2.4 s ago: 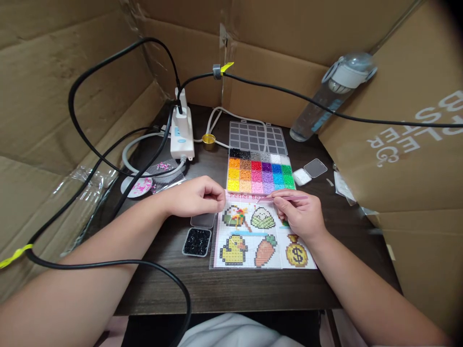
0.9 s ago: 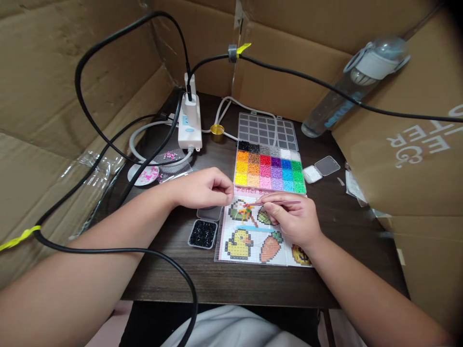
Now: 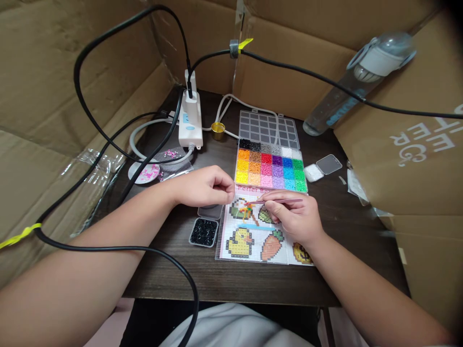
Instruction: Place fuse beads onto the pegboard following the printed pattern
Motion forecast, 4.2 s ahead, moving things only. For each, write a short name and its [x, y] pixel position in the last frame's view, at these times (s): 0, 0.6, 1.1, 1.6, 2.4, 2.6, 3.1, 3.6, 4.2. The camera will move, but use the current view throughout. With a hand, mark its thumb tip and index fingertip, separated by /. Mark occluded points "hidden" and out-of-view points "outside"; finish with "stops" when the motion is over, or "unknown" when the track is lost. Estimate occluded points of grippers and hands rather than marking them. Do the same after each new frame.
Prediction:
pink tweezers: [272, 201] [290, 191] [288, 193] [288, 193] [288, 194] [289, 193] [273, 199] stops
right hand: [264, 202]/[260, 200] [283, 190]/[279, 191] [279, 194]/[274, 193] [281, 193]/[277, 193] [280, 193]/[277, 193] [282, 192]/[278, 192] [261, 199]/[258, 199] stops

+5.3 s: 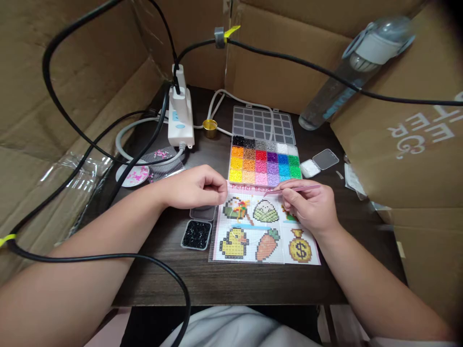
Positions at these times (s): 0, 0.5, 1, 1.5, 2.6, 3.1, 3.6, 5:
pink tweezers: [288, 190] [287, 192] [285, 192] [278, 190] [264, 200] stops
right hand: [281, 189]/[277, 191] [280, 192]/[277, 193] [279, 192]/[276, 193] [273, 189]/[268, 191] [251, 200]/[249, 202] stops

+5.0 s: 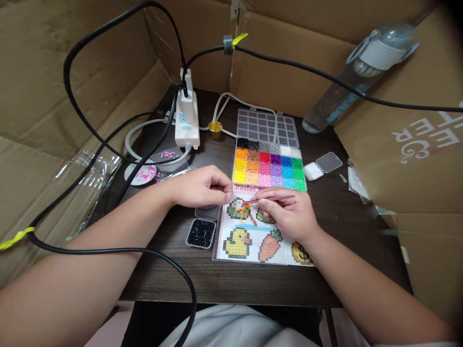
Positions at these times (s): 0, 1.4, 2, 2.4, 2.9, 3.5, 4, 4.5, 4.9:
pink tweezers: [269, 199] [301, 190] [299, 192] [300, 192] [303, 187] [284, 191] [270, 197] stops
right hand: [256, 200]/[254, 201] [294, 190]/[289, 193] [290, 192]/[285, 196] [290, 192]/[287, 194] [296, 187]/[292, 189] [278, 190]/[276, 191] [257, 198]/[255, 198] stops

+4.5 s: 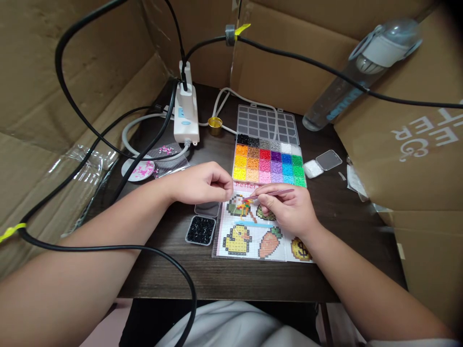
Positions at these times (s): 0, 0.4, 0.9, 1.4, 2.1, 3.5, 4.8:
pink tweezers: [269, 194] [269, 193] [270, 193] [270, 194] [271, 194] [276, 189] [280, 191]
right hand: [255, 196]/[254, 197] [254, 197]/[253, 197] [254, 196]/[254, 196] [254, 196]/[253, 198] [255, 195]/[254, 195] [268, 186]/[266, 187] [266, 191]/[266, 192]

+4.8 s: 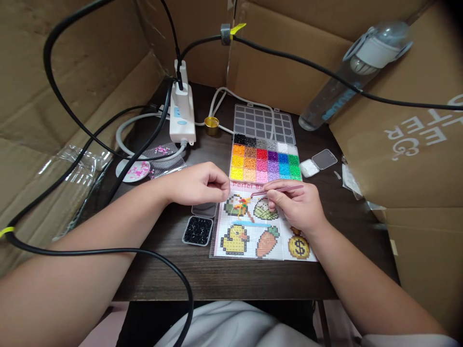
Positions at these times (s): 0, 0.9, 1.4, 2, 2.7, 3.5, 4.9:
pink tweezers: [276, 191] [277, 190] [278, 190] [276, 190] [277, 190] [277, 190] [267, 194]
right hand: [263, 191]/[262, 192] [266, 189]/[265, 190] [268, 188]/[266, 189] [266, 188]/[265, 189] [267, 189]/[265, 188] [266, 189]/[265, 189] [253, 195]/[253, 197]

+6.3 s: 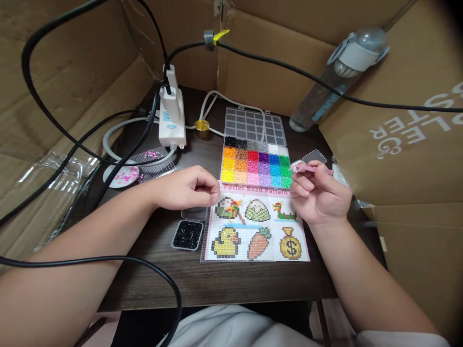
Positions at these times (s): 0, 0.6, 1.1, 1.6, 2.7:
pink tweezers: [304, 169] [314, 170] [309, 171] [306, 172] [304, 171]

